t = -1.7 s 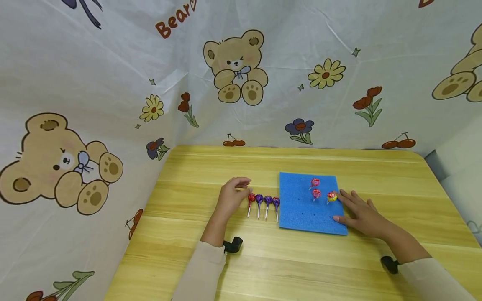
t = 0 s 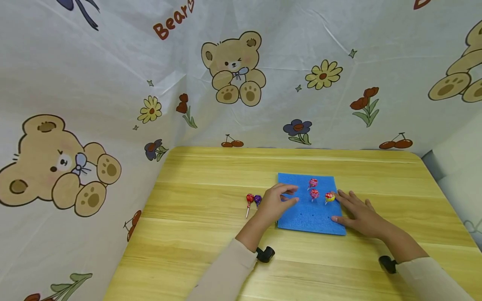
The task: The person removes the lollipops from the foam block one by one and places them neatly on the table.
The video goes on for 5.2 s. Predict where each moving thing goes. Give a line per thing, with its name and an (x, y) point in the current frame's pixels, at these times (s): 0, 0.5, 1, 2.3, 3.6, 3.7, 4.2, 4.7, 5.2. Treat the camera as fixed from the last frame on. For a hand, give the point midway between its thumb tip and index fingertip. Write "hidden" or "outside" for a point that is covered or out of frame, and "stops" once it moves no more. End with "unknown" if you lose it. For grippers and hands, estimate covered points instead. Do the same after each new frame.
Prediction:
pink lollipop: (314, 194) (314, 194) (315, 194) (315, 194) (317, 191) (314, 191) (289, 185) (263, 181) (243, 184)
left hand: (303, 194) (316, 195) (321, 194) (322, 194) (324, 191) (321, 190) (296, 185) (268, 181) (249, 182)

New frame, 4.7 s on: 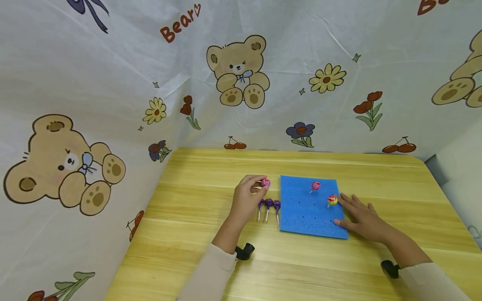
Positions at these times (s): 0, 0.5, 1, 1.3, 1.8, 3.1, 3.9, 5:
pink lollipop: (266, 183) (246, 185) (241, 193) (242, 197) (244, 197) stops
left hand: (271, 183) (252, 184) (247, 192) (247, 197) (249, 197) (246, 188) (253, 182) (287, 188)

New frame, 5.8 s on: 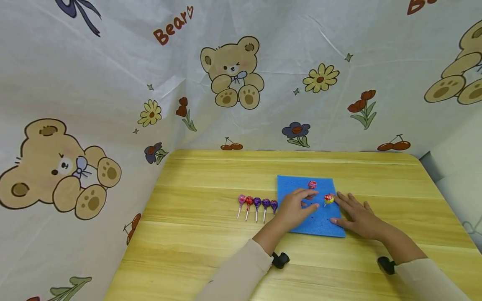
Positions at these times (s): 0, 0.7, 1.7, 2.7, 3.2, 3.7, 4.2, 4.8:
yellow and red lollipop: (329, 199) (330, 200) (331, 198) (313, 199) (281, 195) (249, 192) (235, 193) (233, 197)
left hand: (323, 199) (337, 201) (338, 199) (320, 199) (287, 196) (254, 192) (240, 193) (239, 196)

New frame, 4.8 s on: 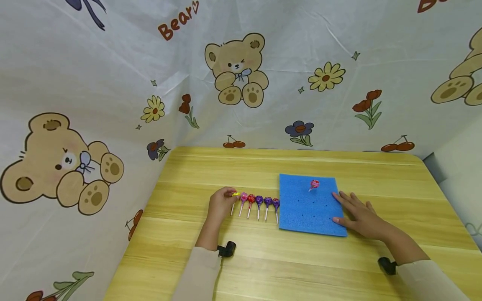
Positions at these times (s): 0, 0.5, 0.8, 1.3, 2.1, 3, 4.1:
left hand: (241, 195) (241, 195) (241, 196) (240, 195) (237, 183) (253, 181) (297, 188)

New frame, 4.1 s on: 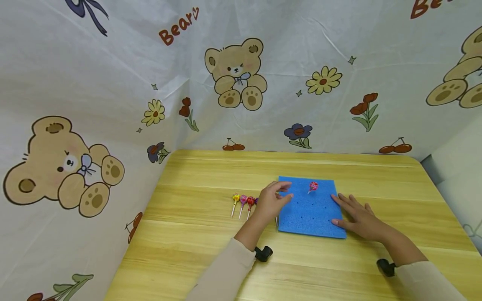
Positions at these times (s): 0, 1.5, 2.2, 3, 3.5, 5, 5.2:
pink lollipop: (313, 186) (313, 186) (313, 184) (307, 179) (293, 179) (231, 193) (229, 193)
left hand: (296, 189) (320, 186) (319, 185) (313, 180) (299, 179) (236, 193) (233, 193)

